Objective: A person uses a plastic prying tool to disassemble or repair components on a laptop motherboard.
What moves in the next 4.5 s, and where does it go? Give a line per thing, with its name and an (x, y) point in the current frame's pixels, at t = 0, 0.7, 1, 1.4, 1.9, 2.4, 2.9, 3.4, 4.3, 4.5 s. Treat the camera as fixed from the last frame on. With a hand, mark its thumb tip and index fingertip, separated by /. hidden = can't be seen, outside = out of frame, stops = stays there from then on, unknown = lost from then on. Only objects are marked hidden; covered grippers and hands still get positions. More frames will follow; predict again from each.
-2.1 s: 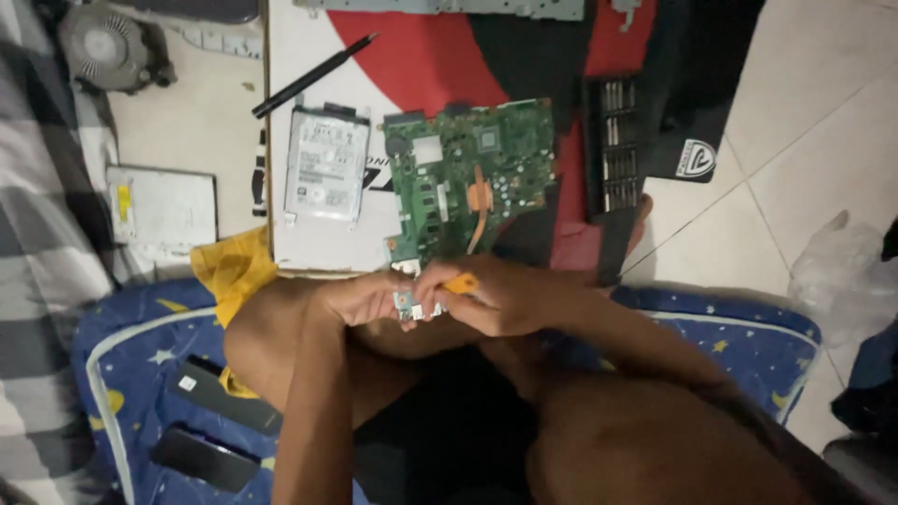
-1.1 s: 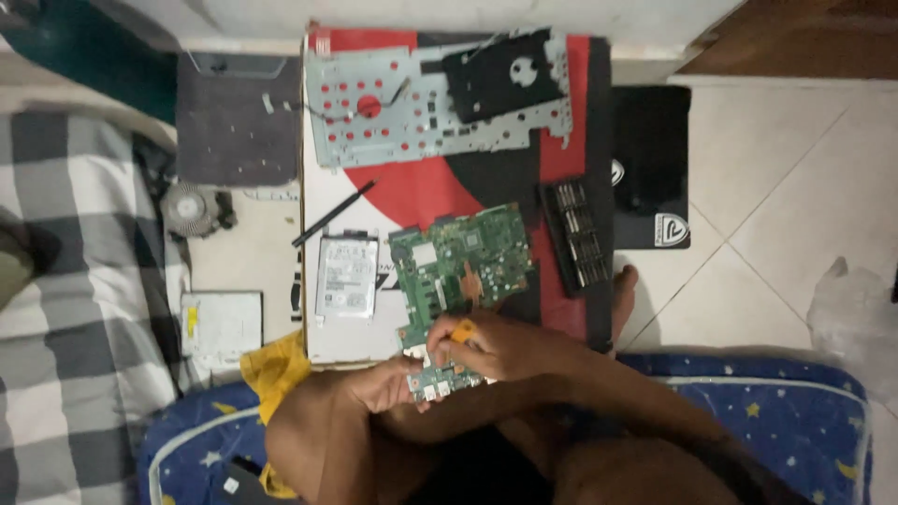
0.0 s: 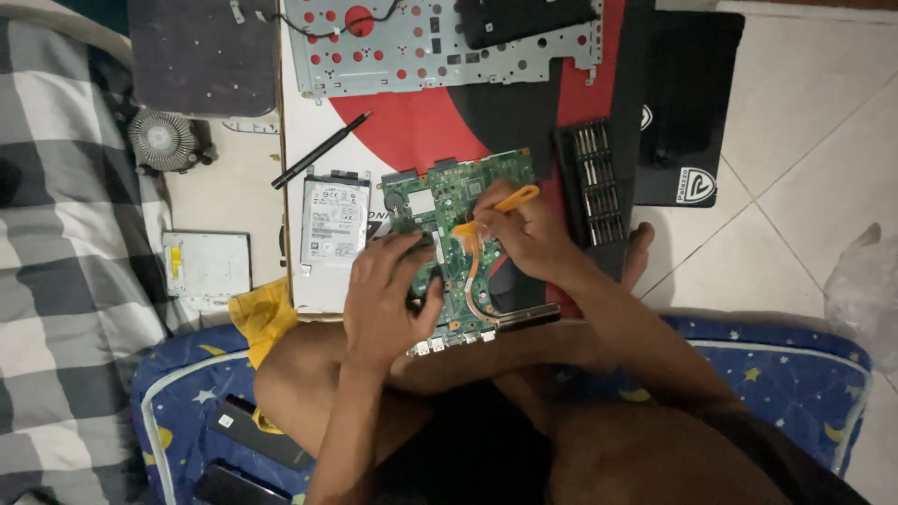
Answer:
orange cleaning brush: (494, 213) (494, 217) (488, 213) (486, 216) (486, 225) (501, 199) (529, 189) (575, 173) (544, 178) (541, 177)
left hand: (437, 278)/(434, 254) (440, 310)/(442, 268) (447, 305)/(445, 272) (446, 300)/(446, 272) (445, 298)/(443, 274) (448, 300)/(444, 274) (445, 302)/(444, 274) (444, 296)/(447, 272) (432, 305)/(439, 280) (425, 306)/(437, 285)
right hand: (476, 213)/(472, 222) (479, 205)/(474, 224) (477, 208)/(467, 222) (468, 209)/(465, 230) (472, 218)/(473, 246) (493, 196)/(477, 195) (528, 177)/(508, 192) (588, 165)/(570, 171) (543, 164)/(532, 188) (545, 158)/(526, 181)

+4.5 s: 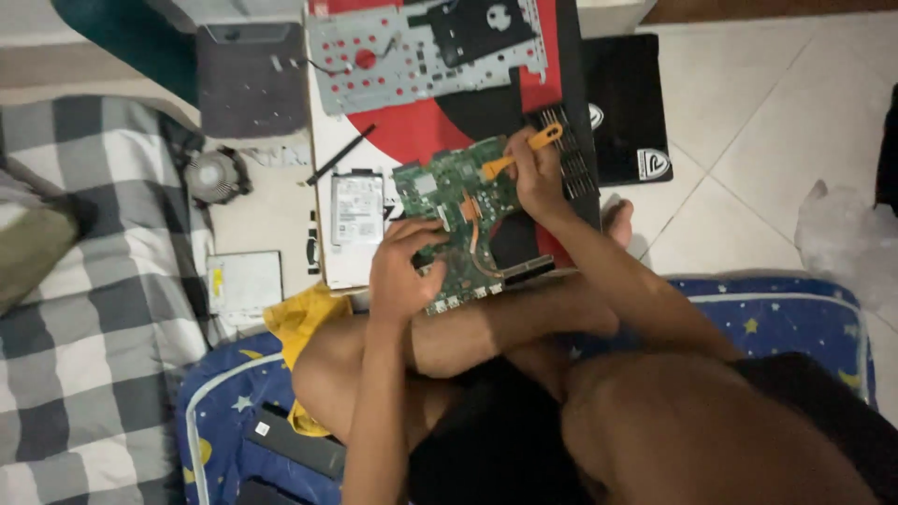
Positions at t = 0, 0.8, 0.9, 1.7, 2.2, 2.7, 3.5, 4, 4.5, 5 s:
orange cleaning brush: (519, 153) (507, 144) (504, 140) (477, 159) (484, 172) (489, 175) (499, 159) (490, 163) stops
left hand: (440, 257)/(448, 240) (396, 234)/(408, 224) (400, 230)/(408, 220) (420, 221)/(423, 211) (417, 218)/(423, 213) (417, 221)/(420, 219) (419, 219)/(425, 210) (418, 200)/(421, 188) (433, 190)/(430, 184) (445, 202)/(438, 188)
right hand: (519, 136)/(508, 159) (511, 141)/(496, 142) (503, 140)/(492, 137) (468, 157)/(467, 170) (472, 148)/(476, 186) (481, 141)/(485, 187) (501, 126)/(496, 174) (482, 145)/(480, 177) stops

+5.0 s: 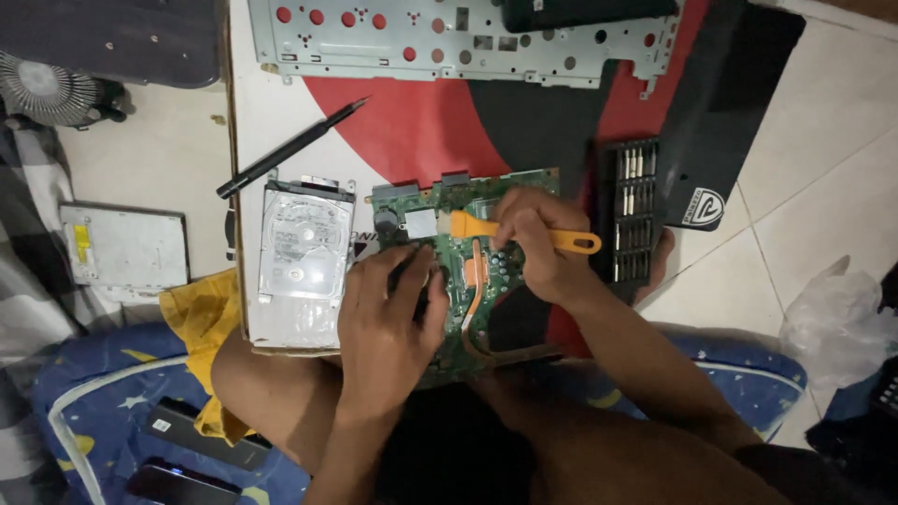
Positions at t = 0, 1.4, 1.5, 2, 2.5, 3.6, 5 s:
orange cleaning brush: (521, 233) (514, 214) (514, 216) (472, 252) (458, 290) (562, 205) (545, 209)
left hand: (437, 273)/(432, 251) (436, 340)/(411, 293) (426, 338)/(402, 300) (421, 331)/(421, 307) (412, 369)/(409, 367) (321, 356)/(349, 295) (166, 262)/(86, 232)
right hand: (522, 202)/(499, 245) (489, 179)/(500, 218) (486, 182)/(499, 219) (448, 250)/(451, 250) (443, 311)/(443, 283) (547, 215)/(552, 200) (526, 216)/(519, 211)

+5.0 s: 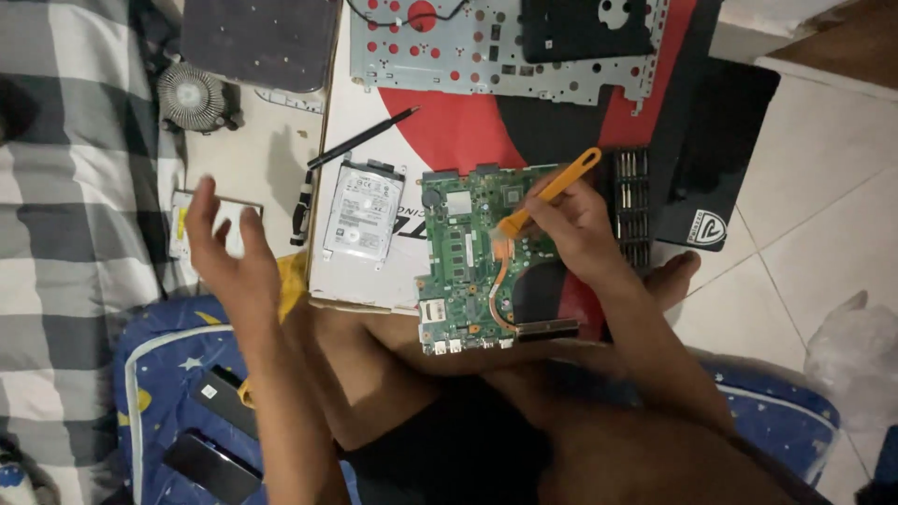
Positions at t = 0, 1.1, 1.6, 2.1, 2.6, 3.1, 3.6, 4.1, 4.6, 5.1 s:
orange cleaning brush: (547, 194) (481, 278) (481, 288) (477, 288) (500, 272) (509, 271) (526, 242) (451, 224) (467, 226) (472, 222)
left hand: (249, 217)/(205, 180) (468, 335)/(472, 329) (461, 339)/(470, 336) (458, 334)/(469, 331) (468, 324)/(462, 324) (452, 311)/(452, 312) (446, 316)/(446, 309) (406, 285)/(426, 280) stops
right hand: (532, 199)/(527, 196) (470, 276)/(464, 267) (468, 281)/(463, 283) (467, 282)/(461, 296) (478, 287)/(479, 270) (485, 288)/(488, 270) (499, 264)/(498, 251) (430, 241)/(429, 227) (444, 239)/(435, 231) (446, 227)/(436, 223)

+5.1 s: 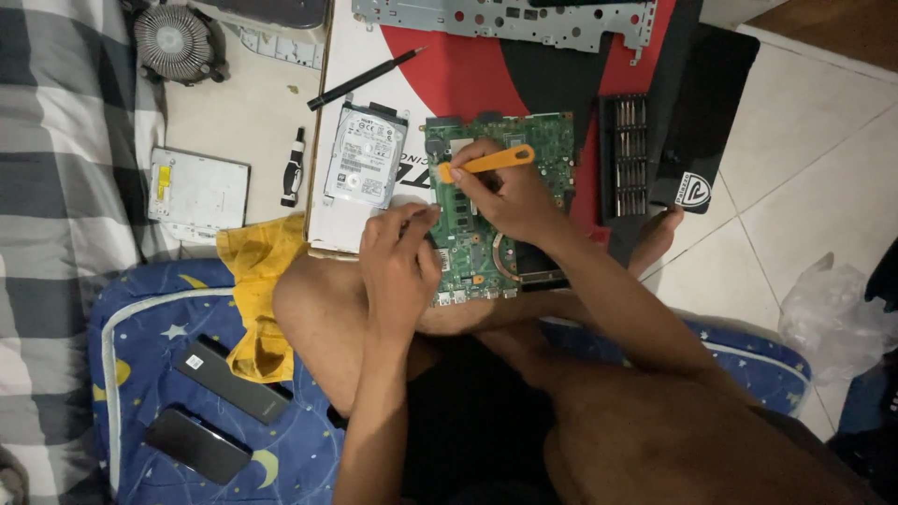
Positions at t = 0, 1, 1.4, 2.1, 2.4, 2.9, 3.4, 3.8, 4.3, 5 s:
orange cleaning brush: (484, 163) (486, 161) (489, 171) (493, 167) (486, 176) (484, 173) (483, 175) (479, 190) stops
left hand: (423, 226)/(438, 216) (412, 229)/(437, 232) (430, 241)/(434, 229) (488, 309)/(425, 221) (488, 309)/(432, 222) (488, 303)/(444, 230) (490, 307)/(449, 235) (489, 307)/(448, 235) (487, 306)/(446, 234) (488, 308)/(435, 226)
right hand: (458, 168)/(448, 164) (460, 167)/(457, 172) (456, 171)/(455, 173) (480, 165)/(465, 165) (471, 170)/(459, 186) (471, 165)/(454, 183) (469, 164)/(459, 181) (461, 184)/(457, 207) stops

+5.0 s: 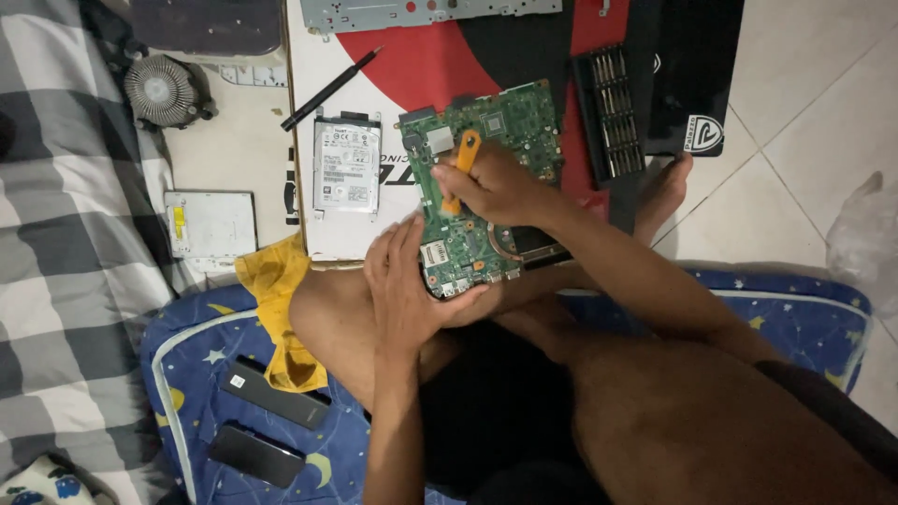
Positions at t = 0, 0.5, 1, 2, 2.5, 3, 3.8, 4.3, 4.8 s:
orange cleaning brush: (460, 171) (451, 173) (450, 194) (541, 131) (546, 128) (561, 124) (541, 140) (544, 135) (574, 113)
left hand: (491, 290)/(422, 219) (489, 290)/(434, 226) (490, 291)/(435, 239) (486, 282)/(434, 230) (486, 282)/(432, 230) (511, 234)/(500, 209) (495, 204)/(485, 183) stops
right hand: (437, 169)/(446, 200) (433, 178)/(439, 204) (432, 201)/(450, 220) (522, 140)/(511, 141) (524, 137)/(514, 135) (538, 126)/(540, 148) (521, 147)/(516, 162) (522, 140)/(513, 148) (551, 116)/(546, 134)

